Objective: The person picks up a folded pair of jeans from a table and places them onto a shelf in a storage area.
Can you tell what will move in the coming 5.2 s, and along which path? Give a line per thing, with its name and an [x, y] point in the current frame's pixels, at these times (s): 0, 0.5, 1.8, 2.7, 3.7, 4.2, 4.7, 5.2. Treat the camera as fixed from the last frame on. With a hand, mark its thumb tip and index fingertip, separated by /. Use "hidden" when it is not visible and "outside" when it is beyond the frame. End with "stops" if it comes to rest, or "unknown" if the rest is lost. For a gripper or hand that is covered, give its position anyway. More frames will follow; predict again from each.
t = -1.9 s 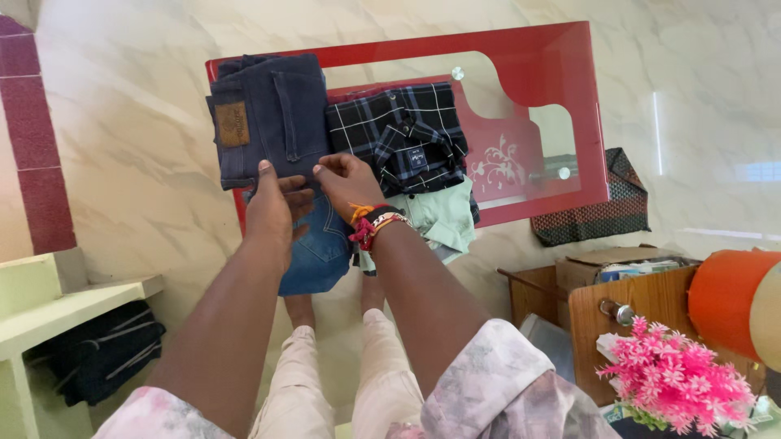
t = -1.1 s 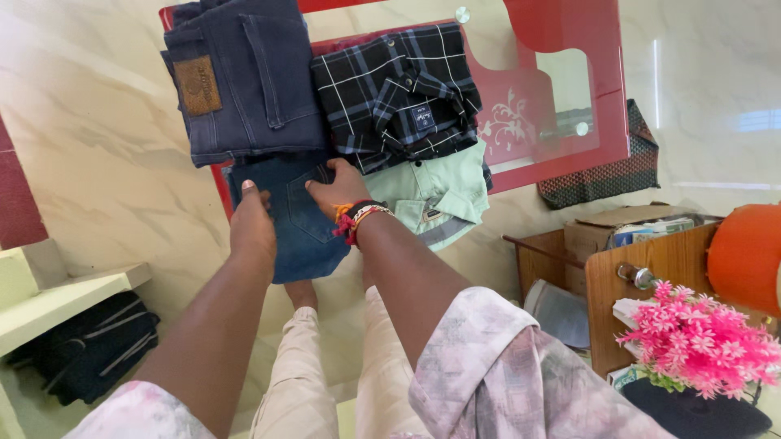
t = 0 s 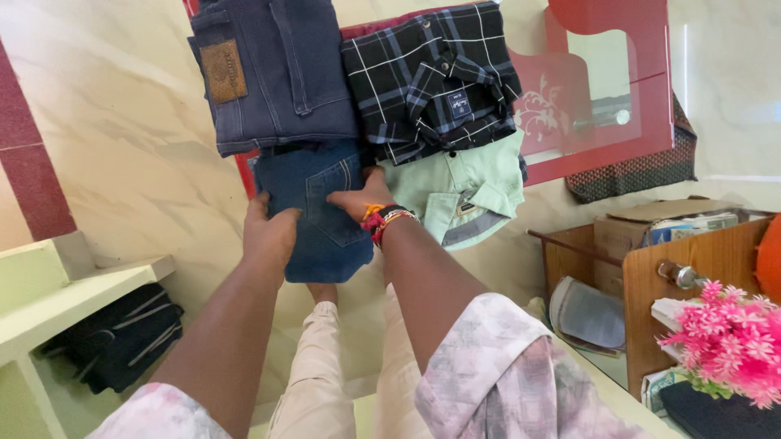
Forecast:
folded blue denim jeans: [314, 212] [310, 228] [374, 81] outside [144, 263] outside outside outside
left hand: [295, 213]/[265, 196] [272, 198]/[262, 193] outside/[267, 63] outside/[290, 13] outside/[119, 170] outside/[25, 228] outside outside
right hand: [330, 200]/[370, 170] [304, 211]/[326, 195] [445, 48]/[435, 32] outside [299, 68]/[332, 64] [126, 130]/[227, 102] outside/[145, 115] outside/[46, 275]

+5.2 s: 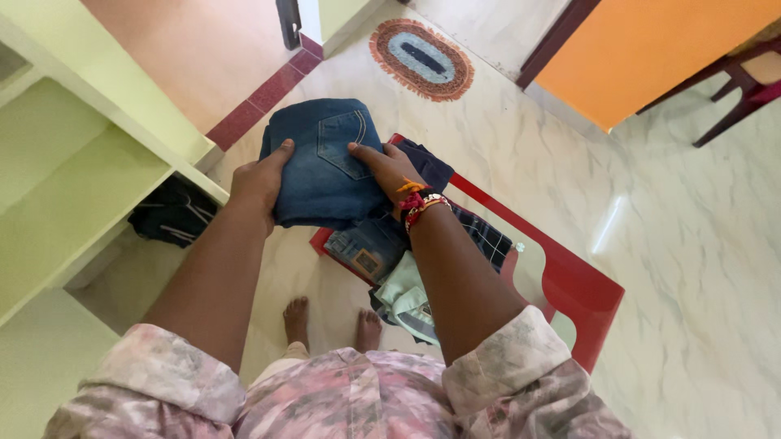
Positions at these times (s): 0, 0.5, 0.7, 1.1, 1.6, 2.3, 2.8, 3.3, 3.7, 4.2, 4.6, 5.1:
folded blue denim jeans: [323, 162] [257, 174] [222, 183] [134, 206] [70, 240] [7, 269] outside outside outside outside outside outside
left hand: [290, 141]/[284, 165] [212, 157]/[216, 185] [174, 169]/[178, 198] [72, 197]/[92, 216] outside/[34, 267] outside outside outside outside outside outside outside
right hand: [351, 143]/[357, 154] [280, 149]/[289, 159] [236, 155]/[257, 166] [139, 177]/[173, 180] [58, 209]/[111, 202] outside/[45, 222] outside/[23, 234] outside/[8, 252] outside outside outside outside

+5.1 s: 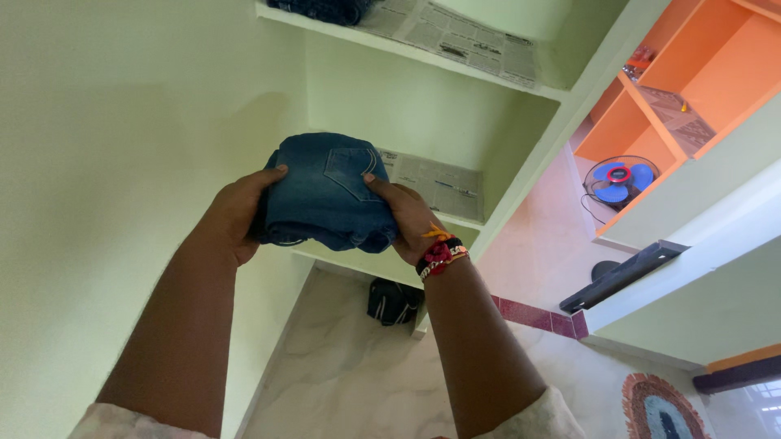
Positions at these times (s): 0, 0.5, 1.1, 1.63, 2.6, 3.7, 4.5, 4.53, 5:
folded blue denim jeans: [326, 191] [309, 156] [301, 122] [325, 83] [351, 15] outside outside outside outside
left hand: [280, 167]/[277, 188] [257, 130]/[270, 138] [248, 94]/[263, 104] [271, 52]/[286, 68] outside/[309, 5] outside outside outside outside
right hand: [370, 174]/[360, 191] [356, 136]/[342, 152] [348, 100]/[336, 121] [375, 58]/[357, 81] outside/[384, 10] outside outside outside outside

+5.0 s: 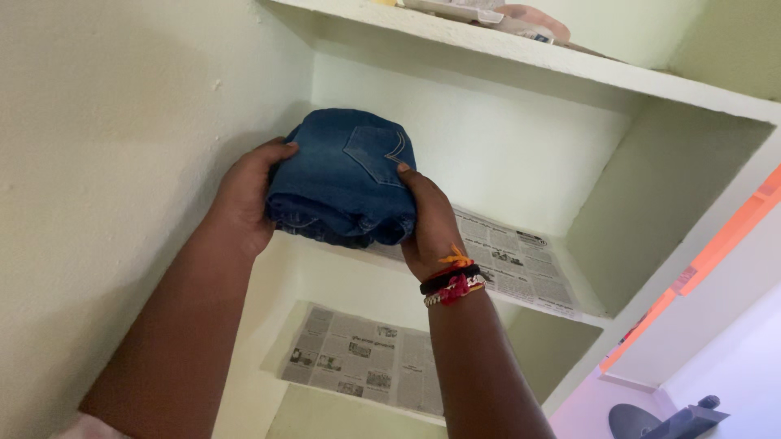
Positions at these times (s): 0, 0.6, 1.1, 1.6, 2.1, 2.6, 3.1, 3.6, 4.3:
left hand: [290, 142]/[306, 142] [303, 138]/[296, 131] [303, 122]/[305, 125] [300, 127]/[303, 117] [316, 142]/[322, 134] [311, 153]/[316, 150] [312, 157]/[319, 151] [309, 153]/[314, 149] [310, 156]/[313, 151]
right hand: [407, 166]/[387, 168] [398, 167]/[381, 172] [391, 164]/[383, 169] [387, 160]/[389, 165] [380, 157]/[387, 166] [374, 151]/[378, 137] [342, 154]/[350, 148] [325, 160]/[346, 163] [323, 164]/[348, 156]

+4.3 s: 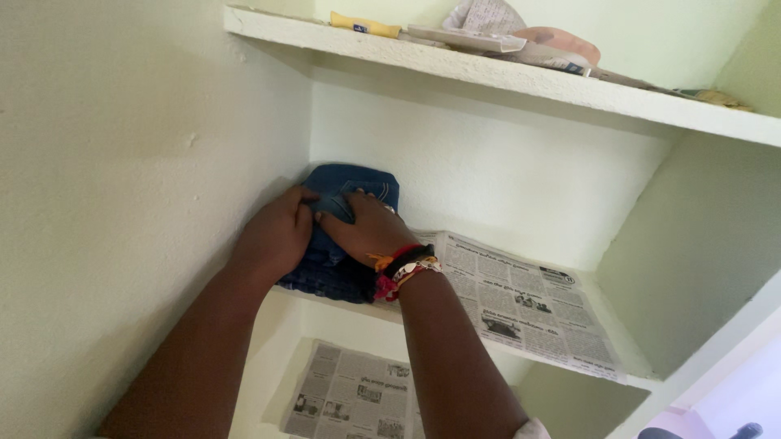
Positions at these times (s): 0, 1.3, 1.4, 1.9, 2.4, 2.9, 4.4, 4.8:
folded blue denim jeans: [338, 217] [337, 214] [337, 213] [341, 213] [339, 209] [331, 202] stops
left hand: [306, 205]/[310, 196] [304, 200]/[306, 207] [305, 201]/[305, 202] [306, 203]/[300, 210] [299, 280]/[284, 211] [377, 380]/[377, 337] outside [377, 416]/[386, 406]
right hand: [320, 215]/[349, 199] [332, 214]/[339, 199] [333, 216]/[345, 200] [350, 225]/[348, 208] [368, 274]/[371, 246] [422, 371]/[419, 345] outside/[458, 424] [413, 424]/[410, 390]

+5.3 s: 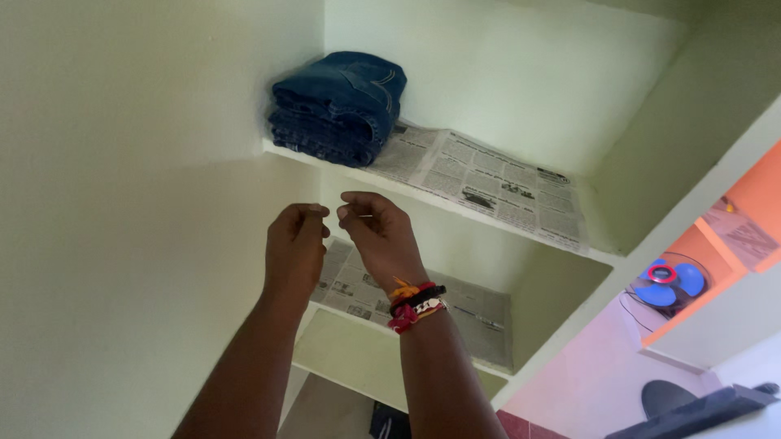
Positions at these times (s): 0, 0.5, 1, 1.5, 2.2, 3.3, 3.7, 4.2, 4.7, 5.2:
left hand: [316, 211]/[329, 212] [302, 213]/[311, 220] [247, 251]/[260, 256] [169, 310]/[195, 310] outside outside unknown
right hand: [342, 213]/[342, 199] [332, 210]/[324, 199] [282, 244]/[269, 236] [208, 300]/[194, 295] outside outside unknown

